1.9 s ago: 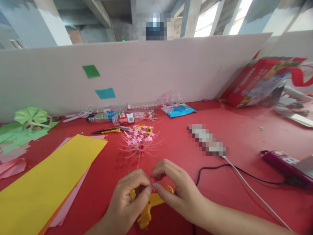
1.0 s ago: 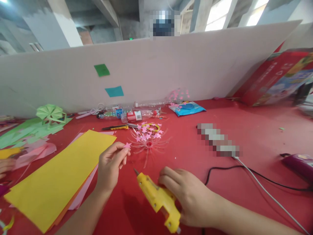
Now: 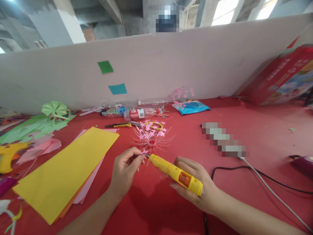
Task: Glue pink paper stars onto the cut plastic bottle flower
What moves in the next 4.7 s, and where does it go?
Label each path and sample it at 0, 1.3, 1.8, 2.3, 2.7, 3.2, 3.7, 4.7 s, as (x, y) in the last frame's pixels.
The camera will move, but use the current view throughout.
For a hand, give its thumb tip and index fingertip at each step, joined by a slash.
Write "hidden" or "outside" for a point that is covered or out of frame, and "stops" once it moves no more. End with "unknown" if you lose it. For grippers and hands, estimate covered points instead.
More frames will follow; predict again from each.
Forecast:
yellow hot glue gun: (178, 176) (172, 182) (164, 191) stops
pink paper star: (144, 153) (138, 151) (150, 158) (163, 175) (181, 153) (168, 139) (169, 142) (158, 149)
left hand: (142, 155)/(142, 163) (134, 154)/(137, 160) (148, 159)/(147, 167) (160, 174)/(157, 182) (133, 145)/(134, 152) (146, 138)/(150, 138) (149, 146)/(153, 141) (155, 148)/(159, 146)
right hand: (170, 181)/(178, 184) (168, 184)/(170, 183) (173, 183)/(165, 176) (173, 177)/(169, 180) (187, 153)/(186, 158) (170, 137)/(172, 141) (173, 141)/(172, 147) (165, 148)/(162, 151)

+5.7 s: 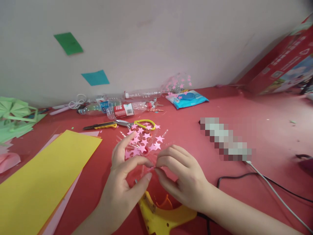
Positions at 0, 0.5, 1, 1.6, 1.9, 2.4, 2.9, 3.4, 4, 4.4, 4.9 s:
pink paper star: (152, 169) (152, 168) (152, 166) (152, 166) (151, 167) (150, 166) (153, 164) (153, 166) (151, 164) (150, 164) (148, 162)
left hand: (145, 170)/(150, 169) (147, 168)/(149, 167) (143, 166)/(150, 163) (145, 165)/(150, 165) (146, 166)/(150, 167) (147, 166)/(149, 167) (144, 168)/(156, 162) (140, 163)/(140, 164) (140, 163)/(142, 164) (145, 165)/(149, 161) (138, 163)/(143, 162)
right hand: (160, 167)/(156, 171) (158, 167)/(156, 169) (158, 165)/(157, 169) (160, 165)/(157, 172) (159, 166)/(156, 173) (156, 168)/(153, 170) (161, 162)/(158, 170) (161, 163)/(158, 171) (157, 163)/(154, 170) (156, 164)/(152, 165) (157, 168)/(151, 162)

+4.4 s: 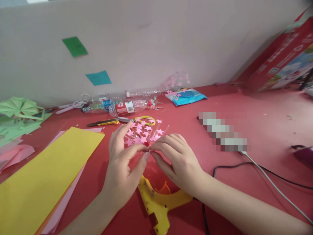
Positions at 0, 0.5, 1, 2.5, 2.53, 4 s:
pink paper star: (149, 151) (147, 149) (148, 148) (151, 147) (151, 147) (152, 144)
left hand: (145, 152)/(148, 149) (138, 150)/(142, 149) (143, 151)/(146, 145) (147, 146)/(145, 149) stops
right hand: (154, 151)/(150, 152) (155, 155)/(149, 149) (158, 154)/(150, 148) (156, 155)/(157, 159) stops

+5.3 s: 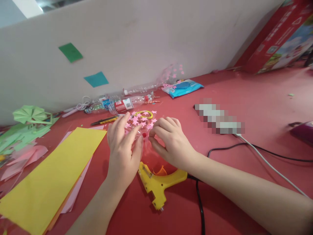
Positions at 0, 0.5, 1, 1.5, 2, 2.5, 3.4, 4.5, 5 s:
yellow hot glue gun: (158, 183) (158, 183) (158, 183) (158, 183) (158, 183) (158, 183) (158, 183) (181, 168) (190, 159)
pink paper star: (147, 136) (142, 137) (143, 140) (144, 141) (142, 138) (141, 139) (141, 139) (141, 139) hidden
left hand: (140, 137)/(144, 129) (135, 137)/(140, 135) (136, 137)/(141, 136) (137, 137)/(142, 136) (136, 138)/(142, 135) (126, 135)/(131, 133) (110, 125)/(108, 131) (110, 129)/(110, 131) (113, 130)/(114, 132)
right hand: (151, 135)/(151, 139) (149, 141)/(144, 135) (148, 141)/(145, 137) (149, 139)/(148, 143) (147, 143)/(146, 138) (148, 143)/(147, 141) (168, 116)/(165, 115) (206, 166)/(184, 165) (147, 169)/(148, 170)

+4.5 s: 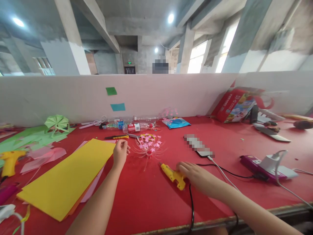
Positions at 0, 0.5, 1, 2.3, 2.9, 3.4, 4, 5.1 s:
yellow hot glue gun: (175, 176) (181, 168) stops
cut plastic bottle flower with pink stars: (148, 147) (148, 147) (146, 147) (154, 143) (154, 143) (148, 141) (141, 139) (143, 138)
left hand: (127, 141)/(127, 143) (130, 142)/(130, 144) (133, 145)/(133, 147) (151, 153)/(144, 146) (152, 152)/(145, 144) (150, 149)/(140, 140) (144, 146)/(134, 139) (147, 147)/(137, 140)
right hand: (191, 175)/(177, 175) (151, 175)/(152, 176) (152, 170)/(154, 174) (169, 141)/(168, 142) (167, 143)/(169, 143) (165, 146)/(164, 148) (171, 142)/(166, 145) (153, 140)/(152, 140)

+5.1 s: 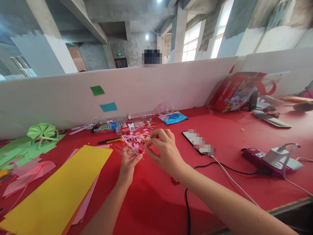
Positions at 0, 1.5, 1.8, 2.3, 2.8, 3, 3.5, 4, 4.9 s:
left hand: (142, 153)/(131, 145) (141, 152)/(133, 146) (143, 152)/(133, 147) (142, 152)/(132, 147) (143, 152)/(138, 148) (142, 152)/(138, 150) (143, 153)/(138, 150) (144, 153)/(142, 152) (143, 154)/(143, 154)
right hand: (147, 146)/(146, 147) (152, 159)/(150, 163) (152, 152)/(149, 150) (156, 150)/(151, 146) (153, 146)/(149, 150) (153, 152)/(146, 155) (148, 147)/(146, 146) (148, 150)/(146, 153) (147, 147)/(145, 149)

